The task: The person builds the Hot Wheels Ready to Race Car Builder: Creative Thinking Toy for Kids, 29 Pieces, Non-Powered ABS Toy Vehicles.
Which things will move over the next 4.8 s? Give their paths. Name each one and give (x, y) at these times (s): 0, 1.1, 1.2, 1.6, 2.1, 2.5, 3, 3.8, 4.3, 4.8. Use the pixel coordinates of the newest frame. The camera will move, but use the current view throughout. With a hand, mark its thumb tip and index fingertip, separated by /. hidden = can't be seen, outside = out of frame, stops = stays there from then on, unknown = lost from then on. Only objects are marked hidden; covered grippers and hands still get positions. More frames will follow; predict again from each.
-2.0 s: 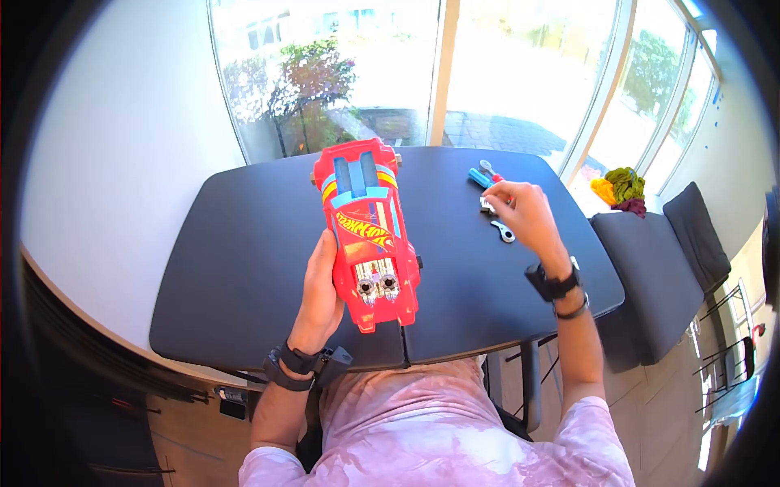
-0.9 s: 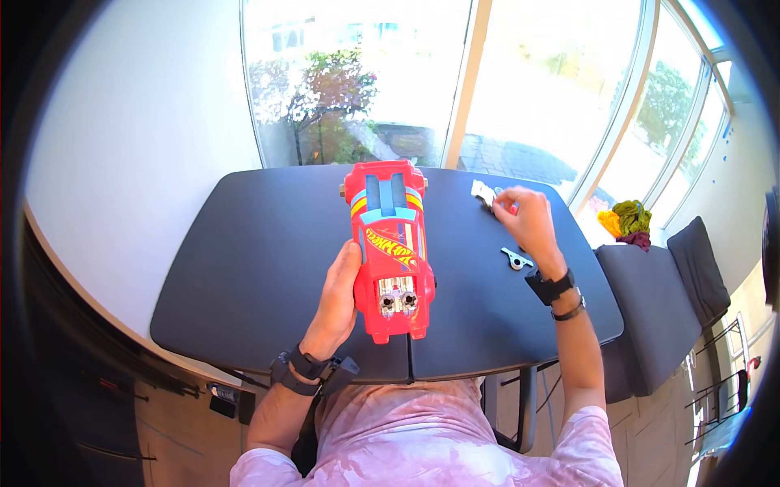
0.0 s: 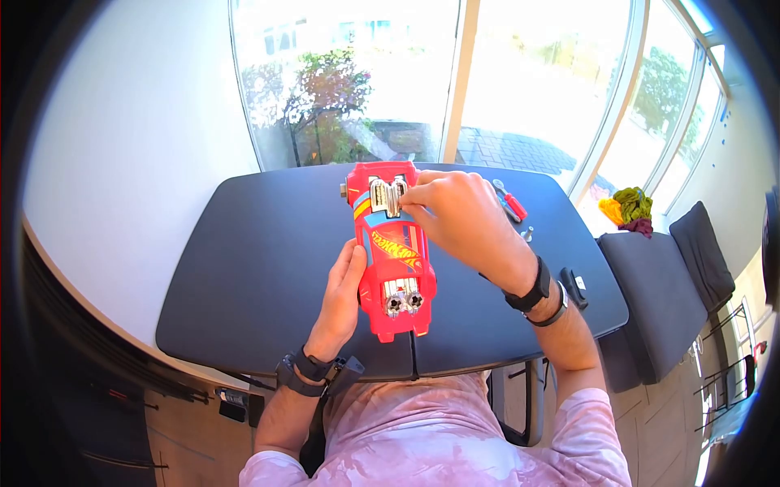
red and yellow toy car: (391, 250) (372, 235) (377, 227) (409, 228) (374, 247) (377, 249) (380, 249) (392, 254) stops
chrome toy engine piece: (388, 196) (357, 184) (365, 181) hidden hidden hidden hidden hidden hidden hidden
gray toy bumper bracket: (519, 251) (519, 251) (519, 251) (519, 251) (514, 248) (510, 245) (508, 236) (375, 170) (378, 176) (378, 176)
gray plastic screw: (528, 234) (528, 234) (528, 234) (528, 234) (528, 234) (528, 234) (528, 234) (528, 234) (528, 234) (494, 207)
left hand: (354, 244)/(376, 237) (338, 239)/(356, 230) (343, 241)/(359, 230) (354, 242)/(363, 216) (330, 246)/(368, 236) (339, 246)/(376, 240) (345, 249)/(377, 243) (365, 257)/(391, 243) (357, 255)/(385, 252) (359, 257)/(387, 251)
right hand: (413, 206)/(415, 201) (384, 265)/(419, 195) (378, 297)/(414, 218) (433, 282)/(414, 242) (469, 237)/(477, 241) (515, 252)/(519, 246) (513, 247)/(515, 239) (391, 190)/(377, 167) (526, 215)/(517, 209) (529, 227)/(521, 223)

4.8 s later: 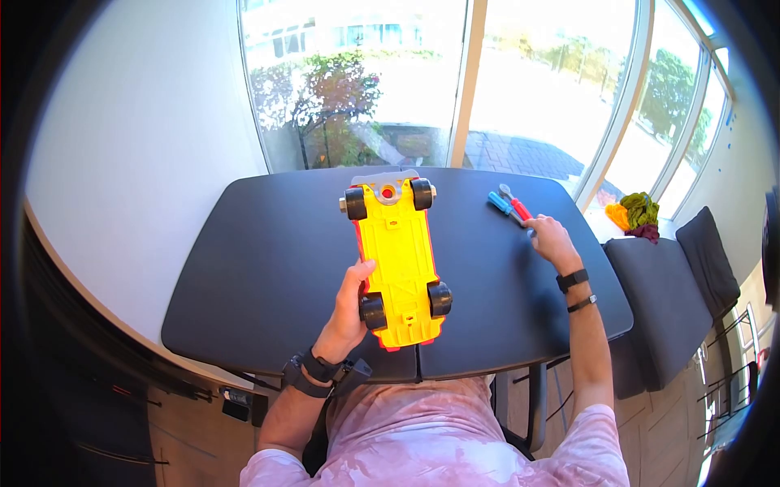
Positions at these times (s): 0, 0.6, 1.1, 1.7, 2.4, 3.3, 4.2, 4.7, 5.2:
red and yellow toy car: (397, 262) (401, 264) (401, 263) (397, 264) hidden (384, 250) (418, 246) (413, 256) (409, 251)
gray toy bumper bracket: (386, 181) (392, 183) (386, 179) (385, 176) hidden (358, 181) hidden hidden hidden
gray plastic screw: (501, 214) (436, 168) (397, 193) (385, 192) (392, 193) (363, 198) hidden hidden hidden
right hand: (536, 233)/(528, 229) (437, 186)/(428, 155) (400, 214)/(394, 186) (406, 218)/(414, 195) (393, 203)/(395, 176) (481, 199)/(463, 204) (435, 260)/(432, 245) (423, 274)/(428, 261) (425, 275)/(430, 251)

